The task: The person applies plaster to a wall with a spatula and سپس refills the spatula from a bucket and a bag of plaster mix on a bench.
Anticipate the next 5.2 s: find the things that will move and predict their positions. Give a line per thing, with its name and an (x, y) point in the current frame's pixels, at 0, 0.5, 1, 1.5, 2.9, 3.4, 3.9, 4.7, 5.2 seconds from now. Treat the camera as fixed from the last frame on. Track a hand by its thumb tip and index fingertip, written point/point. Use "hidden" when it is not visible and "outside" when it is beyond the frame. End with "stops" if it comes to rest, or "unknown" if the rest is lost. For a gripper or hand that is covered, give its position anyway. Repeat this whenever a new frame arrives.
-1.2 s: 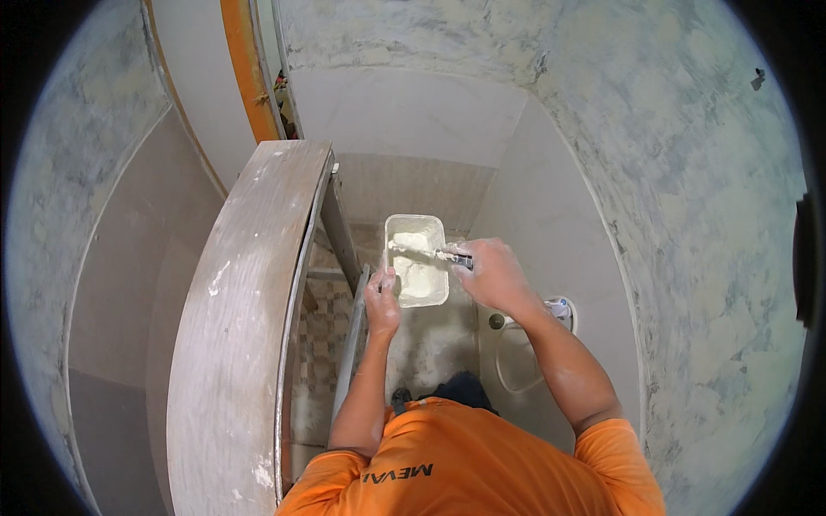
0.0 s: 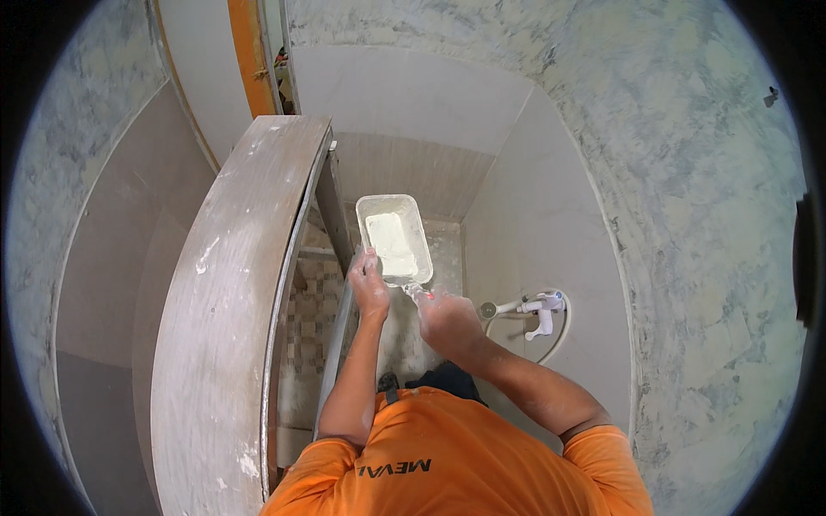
white plastic plaster tub: (394, 240) (400, 236) (388, 238) (406, 247) (407, 248) (390, 242) (344, 264) outside hidden
black-handled metal spatula: (414, 292) (417, 245) (424, 277) (418, 283) (433, 265) (429, 264) (389, 245) (219, 444) (199, 484)
left hand: (373, 253)/(373, 248) (376, 251)/(368, 240) (368, 254)/(364, 242) (378, 259)/(381, 253) (382, 264)/(386, 261) (365, 259)/(374, 262) (310, 292)/(313, 274) (219, 515)/(221, 503) outside
right hand: (427, 308)/(422, 295) (428, 262)/(432, 252) (438, 287)/(440, 275) (433, 301)/(429, 291) (444, 277)/(440, 283) (451, 283)/(451, 272) (427, 272)/(416, 246) (256, 434)/(240, 420) (210, 464)/(224, 462)

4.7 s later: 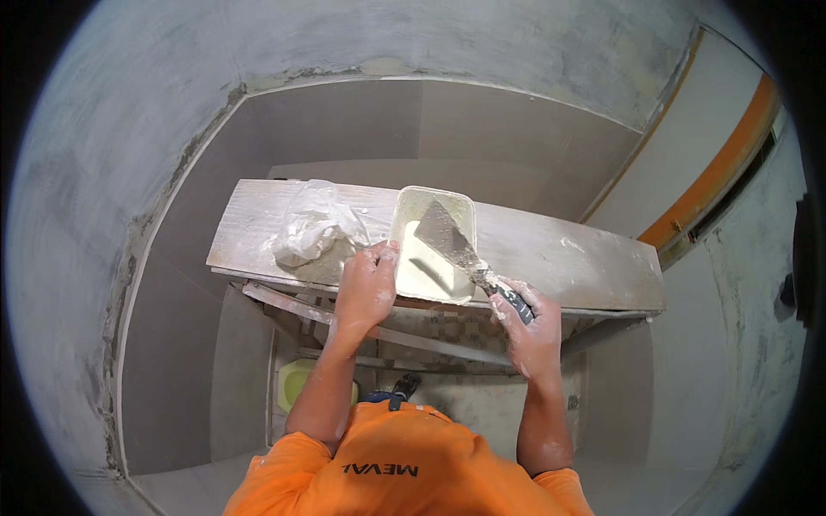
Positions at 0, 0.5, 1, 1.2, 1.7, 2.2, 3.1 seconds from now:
white plastic plaster tub: (434, 245) (394, 233) stops
black-handled metal spatula: (475, 267) (447, 245) (392, 269) (392, 270) (357, 170) (345, 218) (367, 224)
plastic bag of plaster powder: (314, 227) (314, 227) (313, 246) (310, 244) (310, 207) (316, 219) (313, 216)
left hand: (391, 249)/(391, 251) (312, 258)/(304, 237) (297, 311)/(307, 294) (290, 307)/(301, 290) (272, 281)/(275, 262) (273, 300)/(286, 270) (291, 291)/(282, 280)
right hand: (495, 300)/(494, 286) (480, 262)/(470, 271) (442, 262)/(432, 278) (437, 263)/(431, 283) (389, 170)/(394, 192) (363, 213)/(372, 234) (389, 224)/(396, 239)

